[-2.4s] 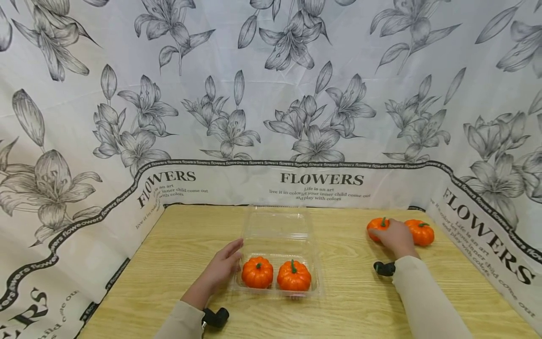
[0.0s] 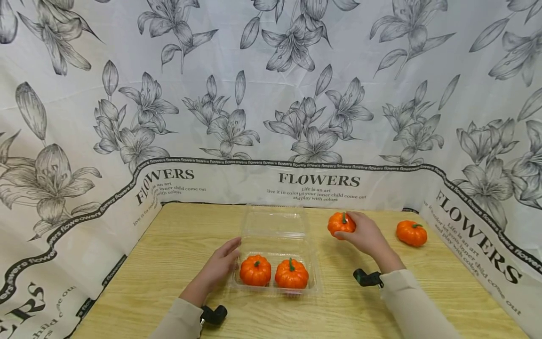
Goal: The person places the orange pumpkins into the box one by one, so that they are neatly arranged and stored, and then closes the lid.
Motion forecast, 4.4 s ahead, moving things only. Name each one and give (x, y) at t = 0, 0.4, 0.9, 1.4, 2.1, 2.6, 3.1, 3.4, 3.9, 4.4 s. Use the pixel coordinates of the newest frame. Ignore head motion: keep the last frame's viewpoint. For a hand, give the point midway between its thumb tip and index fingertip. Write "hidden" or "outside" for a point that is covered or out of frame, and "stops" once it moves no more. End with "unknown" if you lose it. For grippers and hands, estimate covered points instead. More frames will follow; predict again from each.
small orange pumpkin: (341, 225) (332, 224) (320, 225) (308, 229) (295, 236) (295, 238) (296, 239) (296, 240) (295, 243) (294, 245)
right hand: (348, 221) (339, 220) (326, 222) (314, 226) (299, 233) (298, 240) (300, 245) (302, 241) (302, 246) (301, 247)

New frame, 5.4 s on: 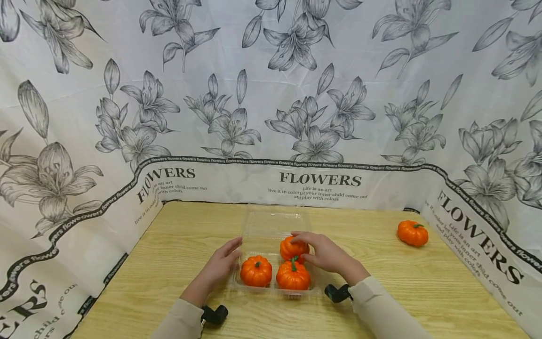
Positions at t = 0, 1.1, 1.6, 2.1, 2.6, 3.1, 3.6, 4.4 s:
right hand: (304, 249) (324, 238) (343, 231) (364, 227) (386, 227) (409, 230) (423, 232) (426, 228)

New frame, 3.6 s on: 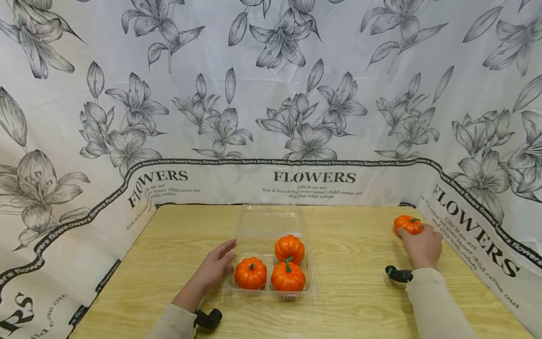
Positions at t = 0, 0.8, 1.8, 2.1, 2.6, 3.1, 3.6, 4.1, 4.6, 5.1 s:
small orange pumpkin: (408, 227) (409, 227) (405, 229) (403, 230) (401, 231) (391, 228) (378, 223) (358, 219) (342, 219) (326, 219)
right hand: (418, 227) (422, 223) (417, 225) (416, 226) (413, 225) (404, 222) (391, 218) (373, 213) (355, 214) (340, 215)

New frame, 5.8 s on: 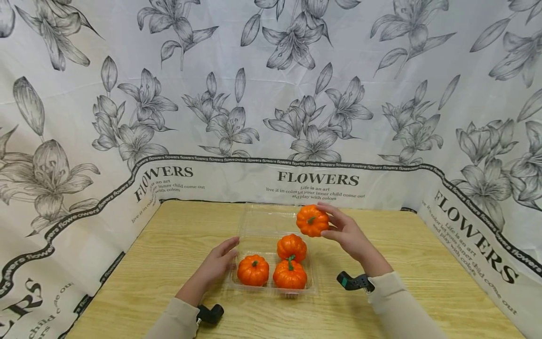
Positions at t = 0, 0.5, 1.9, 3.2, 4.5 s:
small orange pumpkin: (313, 220) (300, 226) (273, 230) (264, 240) (260, 249)
right hand: (325, 218) (313, 226) (285, 228) (278, 235) (274, 242)

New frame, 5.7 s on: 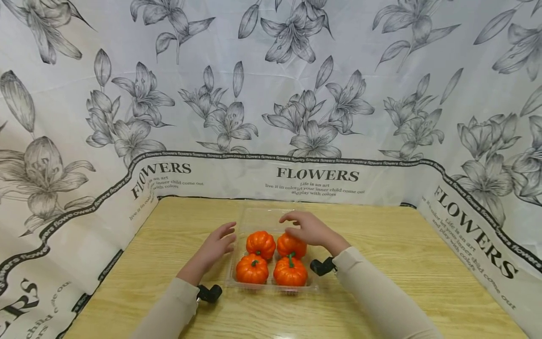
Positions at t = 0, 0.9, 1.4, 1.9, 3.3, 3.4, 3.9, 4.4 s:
clear plastic box with hinged lid: (274, 254) (274, 254) (274, 254) (274, 254) (278, 240) (278, 238) (279, 233) (279, 231)
left hand: (245, 228) (245, 214) (245, 212) (246, 213) (251, 207) (251, 206) stops
right hand: (290, 225) (308, 214) (314, 215) (315, 219) (318, 208) stops

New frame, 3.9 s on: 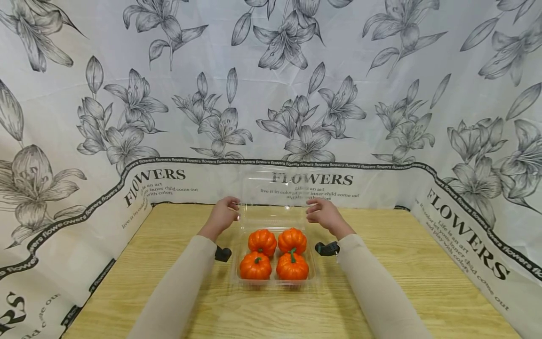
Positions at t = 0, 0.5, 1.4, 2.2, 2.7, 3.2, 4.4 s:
left hand: (249, 209) (249, 207) (248, 211) (246, 217) (244, 221) (246, 232) (244, 256)
right hand: (315, 209) (316, 209) (317, 215) (318, 220) (319, 224) (320, 235) (324, 255)

